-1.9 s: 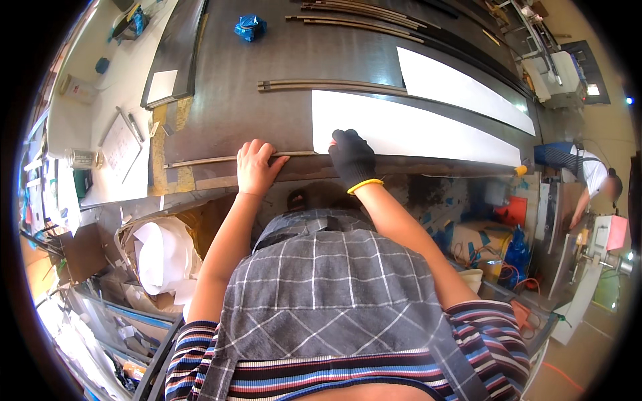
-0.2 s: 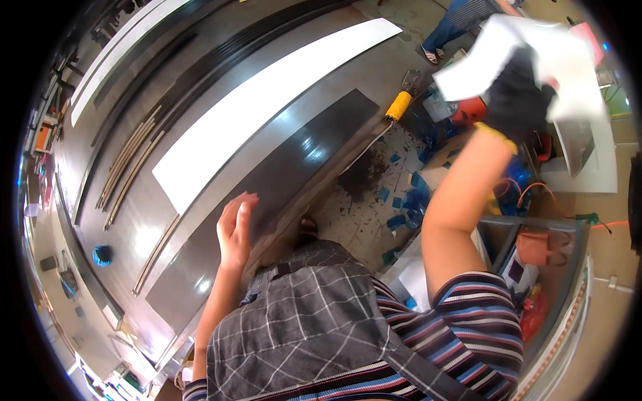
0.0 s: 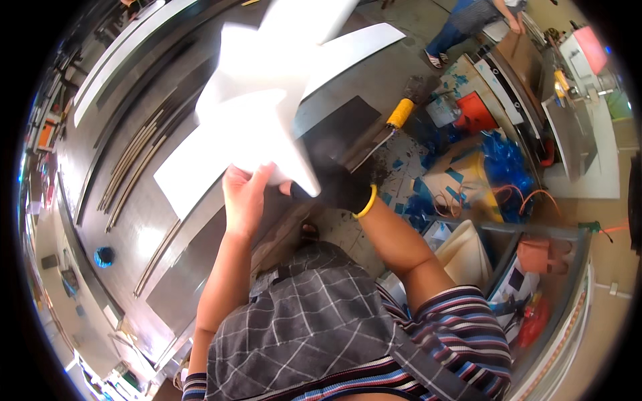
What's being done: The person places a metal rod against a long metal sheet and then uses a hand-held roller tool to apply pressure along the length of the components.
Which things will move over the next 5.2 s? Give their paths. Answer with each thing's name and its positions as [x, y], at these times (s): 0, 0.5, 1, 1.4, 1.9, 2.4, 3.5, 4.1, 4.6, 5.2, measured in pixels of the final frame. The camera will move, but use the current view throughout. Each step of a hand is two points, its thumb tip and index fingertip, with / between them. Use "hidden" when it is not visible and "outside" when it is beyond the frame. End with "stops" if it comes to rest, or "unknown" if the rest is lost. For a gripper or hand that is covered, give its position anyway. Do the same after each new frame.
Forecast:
yellow-handled roller tool: [402, 110] [421, 124] [347, 237] [250, 300] [228, 311] [407, 128] [411, 130] [185, 335] [411, 131] [184, 337]
thin metal rod: [179, 341] [179, 341] [179, 341] [174, 330] [187, 313] [178, 328] [174, 331] [168, 335] [168, 328] [165, 336]
white backing paper strip: [263, 95] [115, 383] [197, 378] hidden hidden hidden hidden hidden hidden hidden
left hand: [264, 164]/[267, 158] [140, 383]/[141, 382] [181, 365]/[172, 366] [172, 331]/[167, 332] [171, 333]/[166, 335] [169, 345]/[163, 344] [169, 344]/[162, 344] [169, 338]/[160, 339] stops
right hand: [358, 120]/[357, 123] [411, 127]/[415, 127] [348, 233]/[357, 228] [263, 294]/[271, 279] [251, 305]/[253, 286] [412, 125]/[409, 131] [409, 124]/[413, 133] [209, 331]/[203, 317] [406, 125]/[406, 133] [206, 333]/[202, 319]

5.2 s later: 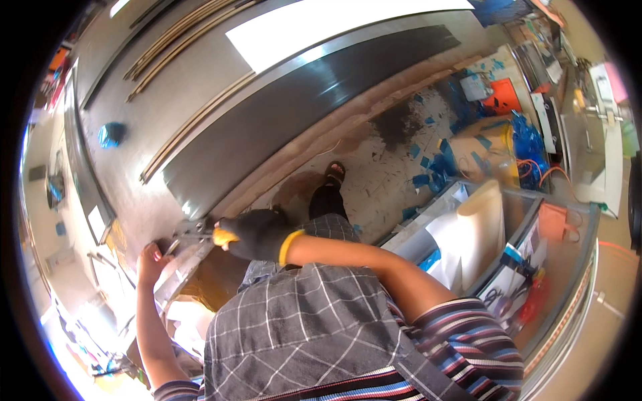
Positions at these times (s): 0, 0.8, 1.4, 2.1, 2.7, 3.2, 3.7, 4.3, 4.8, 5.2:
yellow-handled roller tool: [213, 235] [340, 139] [407, 89] [471, 54] stops
long glossy dark sheet: [301, 98] [301, 98] [301, 98] [301, 98] [301, 98] [304, 100] [312, 53] [398, 27] stops
thin metal rod: [174, 247] [182, 248] [180, 246] [176, 259] [191, 240] [188, 240] [160, 153] [313, 77] [297, 94] [297, 94]
left hand: [172, 261]/[157, 260] [174, 268]/[159, 267] [173, 267]/[158, 265] [160, 280]/[153, 281] [173, 260]/[165, 262] [171, 264]/[161, 268] [136, 189]/[122, 199] [284, 97]/[274, 96] [169, 164]/[163, 172] [165, 220]/[163, 234]
right hand: [237, 240]/[232, 221] [352, 157]/[353, 141] [401, 107]/[405, 105] [431, 40]/[445, 36] [210, 236]/[197, 200] [306, 124]/[310, 126] [356, 7]/[340, 27] [411, 30]/[408, 41] [389, 67]/[404, 56] [392, 68]/[406, 56]

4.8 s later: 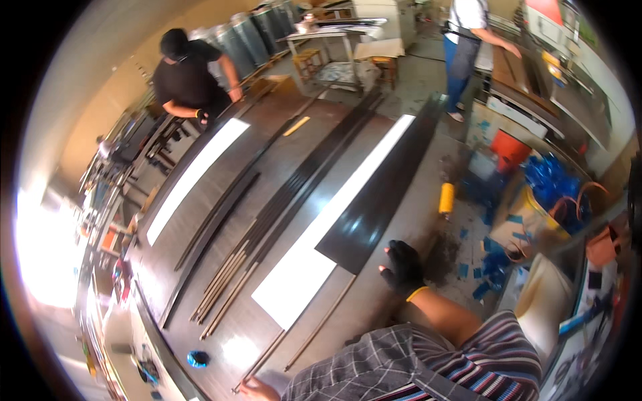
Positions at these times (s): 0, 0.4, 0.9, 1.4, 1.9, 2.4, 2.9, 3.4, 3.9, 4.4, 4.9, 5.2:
white backing paper strip: [321, 229] [321, 229] [321, 229] [321, 229] [321, 229] [321, 229] [321, 229] [321, 229] [321, 229] [316, 256] [313, 273] [319, 313]
thin metal rod: [261, 361] [261, 361] [261, 361] [261, 361] [261, 361] [261, 361] [261, 361] [261, 361] [266, 361] [257, 363] [251, 378] outside
left hand: [253, 374]/[249, 378] outside unknown
right hand: [384, 267]/[391, 250] [387, 266]/[391, 249] [385, 266]/[391, 251] [387, 264]/[392, 250] [386, 264]/[392, 250] [386, 264]/[391, 250] [388, 264]/[393, 249] [371, 264]/[378, 238] [316, 282]/[314, 256] [315, 305]/[322, 291] [326, 275]/[319, 288] [330, 339]/[340, 335]

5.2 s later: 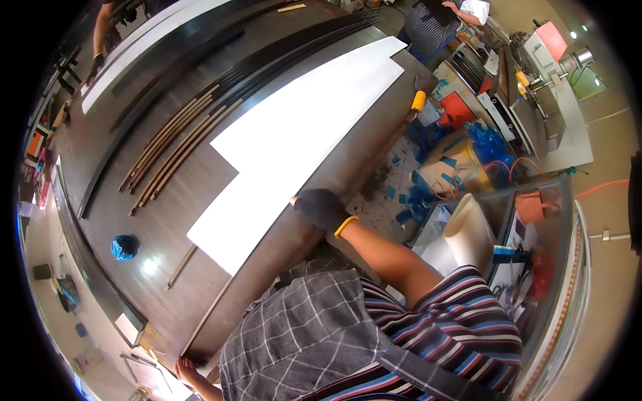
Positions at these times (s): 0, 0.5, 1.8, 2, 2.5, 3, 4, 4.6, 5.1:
white backing paper strip: [296, 160] [296, 172] [267, 213] [267, 213] [267, 213] [266, 218] [348, 145] [477, 50] [149, 356]
thin metal rod: [209, 314] [206, 328] [226, 302] [226, 302] [226, 303] [224, 306] [213, 338] stops
left hand: [176, 359]/[174, 356] [206, 332]/[199, 332] [229, 305]/[219, 311] [229, 304]/[220, 310] [229, 303]/[220, 310] [229, 303]/[220, 310] [330, 199]/[322, 191] [359, 137]/[351, 138] [172, 373]/[159, 377]
right hand: [292, 203]/[302, 201] [326, 155]/[336, 130] [237, 296]/[232, 285] [233, 288]/[233, 277] [233, 284]/[235, 279] [231, 289]/[233, 285] [318, 192]/[319, 185] [447, 68]/[449, 62] [409, 97]/[410, 99]

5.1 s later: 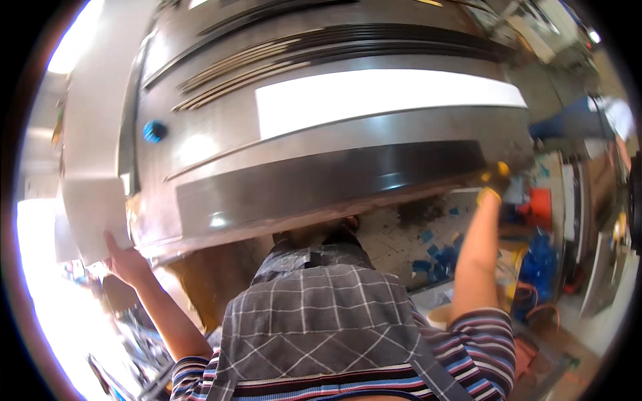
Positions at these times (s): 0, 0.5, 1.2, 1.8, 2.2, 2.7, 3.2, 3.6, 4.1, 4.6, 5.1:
yellow-handled roller tool: [499, 170] [468, 227] [206, 263] [481, 178] [394, 207] [312, 224] [454, 186] [210, 241] [507, 189] [219, 242] [461, 178]
white backing paper strip: [95, 219] [140, 322] hidden hidden hidden hidden hidden hidden hidden hidden hidden
thin metal rod: [166, 241] [166, 241] [198, 235] [190, 238] [191, 237] [192, 238] [189, 241] [186, 235] [192, 232] [190, 232] [189, 236]
left hand: [121, 239]/[111, 235] [146, 324]/[147, 337] [189, 237]/[183, 235] [174, 246]/[169, 243] [175, 246]/[169, 243] [179, 246]/[172, 243] [175, 249]/[167, 246] [180, 242]/[171, 240] [177, 245]/[169, 241] [180, 243]/[170, 238] [176, 247]/[167, 240]
right hand: [495, 161]/[496, 164] [459, 213]/[462, 214] [224, 273]/[232, 258] [482, 178]/[479, 187] [393, 218]/[399, 211] [314, 232]/[321, 224] [458, 190]/[456, 191] [223, 247]/[229, 239] [504, 179]/[499, 186] [231, 252]/[238, 242] [455, 180]/[452, 188]

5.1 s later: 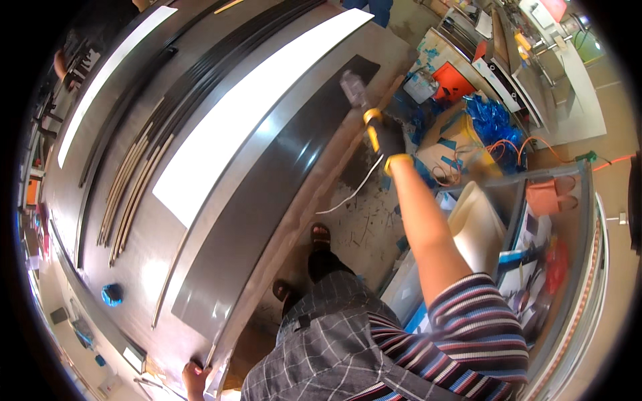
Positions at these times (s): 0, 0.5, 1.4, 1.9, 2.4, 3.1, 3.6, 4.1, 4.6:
yellow-handled roller tool: [368, 112] [394, 74] stops
long glossy dark sheet: [271, 180] [271, 180] [271, 180] [258, 193] [248, 83] [321, 59] stops
thin metal rod: [211, 355] [210, 355] [196, 373] outside [118, 398] [131, 289] stops
left hand: [210, 372]/[199, 374] [206, 375]/[200, 378] [208, 363]/[202, 366] [196, 375]/[191, 382] [148, 273]/[141, 283] [239, 216]/[227, 215] unknown
right hand: [365, 119]/[368, 127] [354, 72]/[365, 57] [217, 368]/[193, 346] [249, 243]/[250, 261] [268, 63]/[250, 96] [311, 130]/[325, 121] [303, 144]/[318, 124] [301, 147]/[315, 126] [305, 141]/[320, 120]

